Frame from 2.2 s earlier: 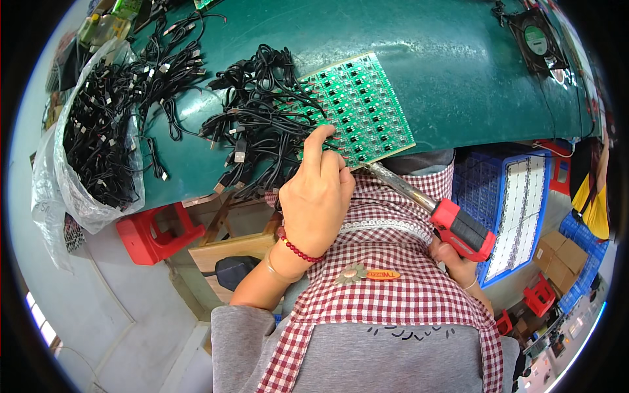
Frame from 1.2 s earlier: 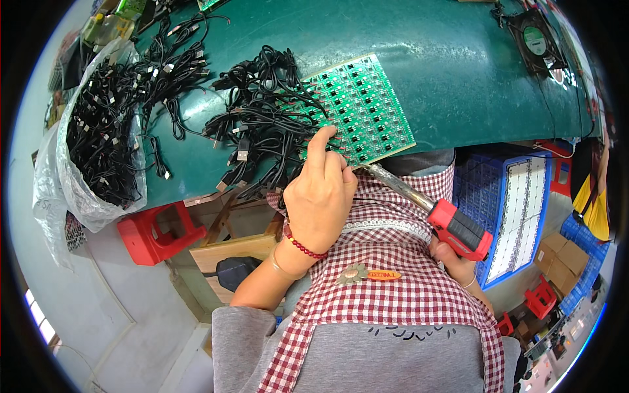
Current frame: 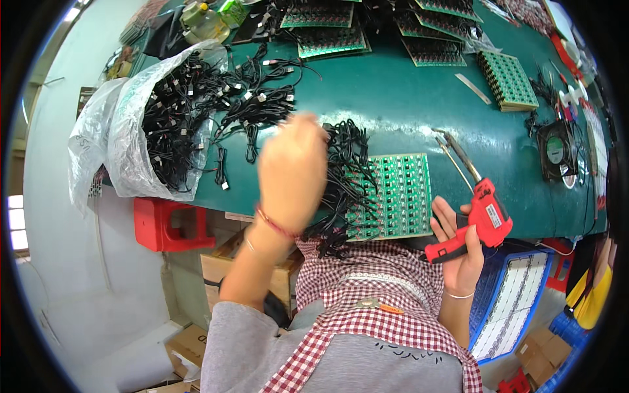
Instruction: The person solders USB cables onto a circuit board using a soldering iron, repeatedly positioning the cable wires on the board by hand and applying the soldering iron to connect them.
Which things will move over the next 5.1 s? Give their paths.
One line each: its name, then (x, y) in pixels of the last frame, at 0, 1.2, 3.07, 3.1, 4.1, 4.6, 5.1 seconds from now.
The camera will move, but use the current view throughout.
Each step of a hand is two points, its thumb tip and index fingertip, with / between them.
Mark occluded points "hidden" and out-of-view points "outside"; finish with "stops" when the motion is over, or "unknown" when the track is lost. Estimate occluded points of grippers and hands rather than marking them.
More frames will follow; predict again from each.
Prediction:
red soldering gun: (486, 210) (477, 184) (489, 205) (488, 208) (459, 237) (465, 238) (458, 244)
green circuit board: (385, 196) (402, 197) stops
black USB cable: hidden (390, 211) (357, 135) (356, 135) (362, 137) stops
left hand: (310, 144)/(313, 137) (406, 208)/(401, 207) (389, 159)/(388, 157) (388, 159)/(388, 156) (389, 164)/(388, 161) (389, 161)/(387, 160) (390, 167)/(391, 165)
right hand: (476, 225)/(463, 205) (436, 205)/(439, 197) (461, 220)/(458, 221) (463, 224)/(459, 226) (443, 254)/(443, 251) (443, 255)/(445, 251) (442, 262)/(443, 252)

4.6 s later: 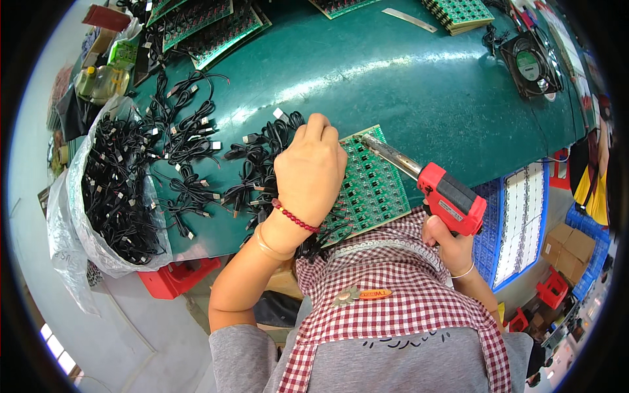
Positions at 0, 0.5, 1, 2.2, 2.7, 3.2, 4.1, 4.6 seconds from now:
red soldering gun: (445, 196) (440, 201) (438, 203) (474, 187) (484, 189) (484, 184) (469, 172) (470, 172)
black USB cable: hidden hidden hidden hidden hidden hidden (185, 126) (286, 175)
left hand: (331, 144)/(329, 143) (335, 148)/(335, 147) (339, 149)/(338, 145) (216, 216)/(215, 203) (185, 183)/(182, 184) (252, 136)/(252, 140) (204, 101)/(209, 99) (307, 159)/(304, 157)
right hand: (426, 222)/(427, 214) (428, 225)/(426, 214) (426, 224)/(425, 227) (457, 207)/(451, 192) (461, 209)/(458, 189) (452, 209)/(454, 182) (440, 201)/(443, 177) (433, 203)/(440, 173)

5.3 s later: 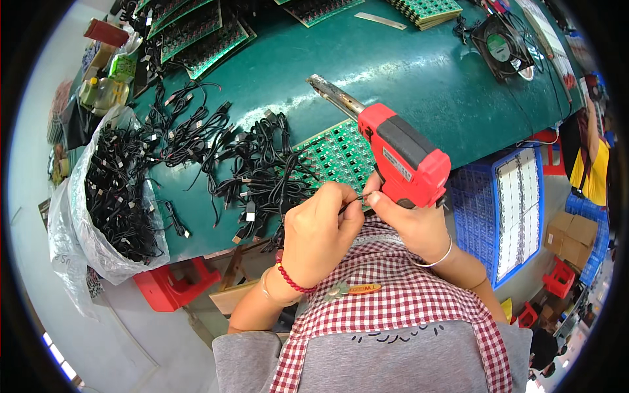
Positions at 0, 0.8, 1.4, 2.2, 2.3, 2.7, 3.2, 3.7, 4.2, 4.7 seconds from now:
red soldering gun: (398, 149) (448, 173) (426, 181) (434, 183) (434, 182) (436, 186) (428, 190) (434, 193) (459, 175) (464, 168)
black USB cable: (344, 207) (269, 192) (264, 193) (266, 193) (266, 193) (263, 193) (265, 192) (266, 190) (276, 183) (286, 176)
left hand: (351, 202)/(346, 199) (320, 147)/(319, 145) (317, 143)/(315, 142) (317, 144)/(316, 141) (316, 145)/(315, 141) (318, 146)/(318, 144) (319, 147)/(319, 142) (319, 147)/(319, 142) (270, 144)/(258, 129) (203, 180)/(195, 163)
right hand: (371, 198)/(371, 187) (433, 197)/(429, 198) (417, 201)/(416, 208) (421, 205)/(417, 193) (421, 205)/(418, 192) (422, 208)/(419, 196) (418, 210)/(417, 218) (420, 214)/(419, 203) (440, 195)/(436, 181) (446, 188)/(440, 174)

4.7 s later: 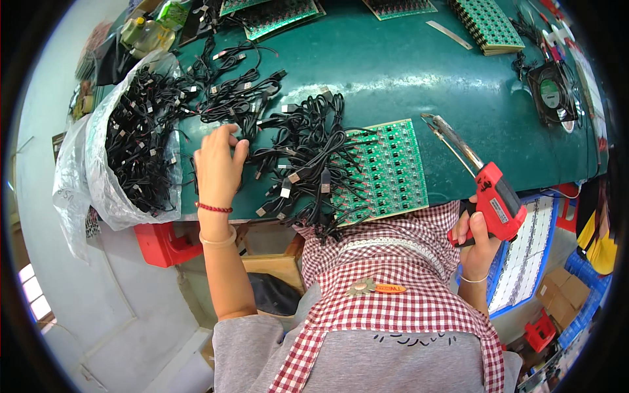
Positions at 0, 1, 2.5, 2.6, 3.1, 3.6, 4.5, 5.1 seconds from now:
red soldering gun: (497, 197) (487, 184) (462, 173) (462, 172) (454, 167) (487, 199) (455, 210) (457, 209)
black USB cable: (246, 130) (391, 198) (380, 213) (383, 213) (393, 206) (368, 137) (313, 159) (312, 159)
left hand: (238, 143)/(235, 124) (405, 206)/(404, 203) (402, 207)/(394, 208) (402, 209)/(398, 208) (405, 198)/(405, 196) (375, 154)/(372, 155) (370, 145)/(368, 143) (370, 145)/(368, 143)
right hand: (477, 211)/(474, 197) (452, 207)/(455, 188) (423, 209)/(428, 196) (423, 208)/(427, 199) (419, 205)/(422, 196) (463, 221)/(463, 207) (441, 227)/(444, 222) (442, 227)/(444, 225)

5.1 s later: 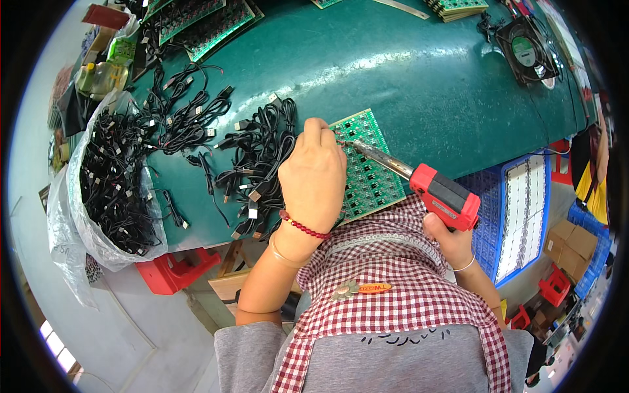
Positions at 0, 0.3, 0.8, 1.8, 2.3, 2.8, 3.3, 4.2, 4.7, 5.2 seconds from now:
red soldering gun: (439, 194) (445, 194) (451, 194) (449, 197) (460, 191) (481, 179) (489, 173) (431, 152) (411, 170) (418, 151)
black USB cable: (205, 167) (205, 167) (205, 167) (205, 167) (205, 167) (205, 167) (203, 167) (372, 211) (368, 210) (363, 211)
left hand: (332, 145)/(329, 143) (332, 146)/(329, 142) (332, 143)/(327, 142) (335, 146)/(330, 145) (337, 149)/(337, 146) (325, 157)/(317, 119) (203, 202)/(211, 195) (366, 215)/(371, 220) (371, 210)/(366, 207) (369, 205)/(361, 208)
right hand: (426, 215)/(428, 212) (431, 215)/(432, 209) (436, 214)/(434, 210) (434, 217)/(433, 216) (442, 211)/(439, 201) (461, 199)/(454, 185) (472, 192)/(464, 173) (396, 204)/(393, 189) (391, 204)/(405, 170) (388, 198)/(392, 187)

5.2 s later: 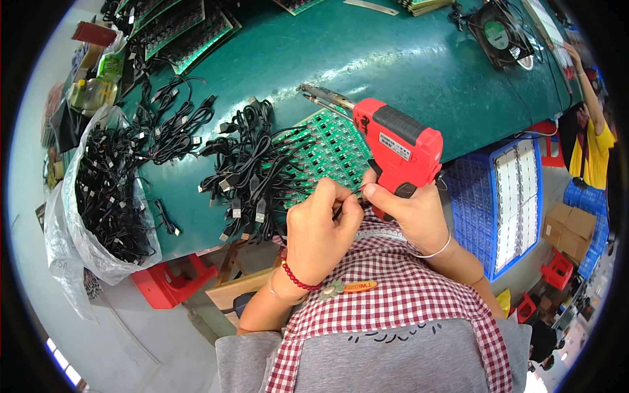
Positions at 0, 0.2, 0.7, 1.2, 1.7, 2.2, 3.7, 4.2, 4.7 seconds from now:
red soldering gun: (393, 140) (394, 140) (387, 137) (442, 150) (430, 183) (423, 187) (432, 185) stops
black USB cable: (344, 204) (345, 204) (344, 196) (306, 136) stops
left hand: (350, 198)/(342, 201) (349, 198)/(344, 200) (351, 190)/(347, 189) (313, 151)/(312, 150) (310, 149)/(308, 148) stops
right hand: (367, 189)/(371, 178) (368, 190)/(371, 180) (365, 188)/(368, 179) (423, 179)/(419, 188) (420, 207)/(414, 197) (412, 210)/(414, 213) (421, 207)/(419, 201) (422, 207)/(416, 203) (420, 209)/(415, 208)

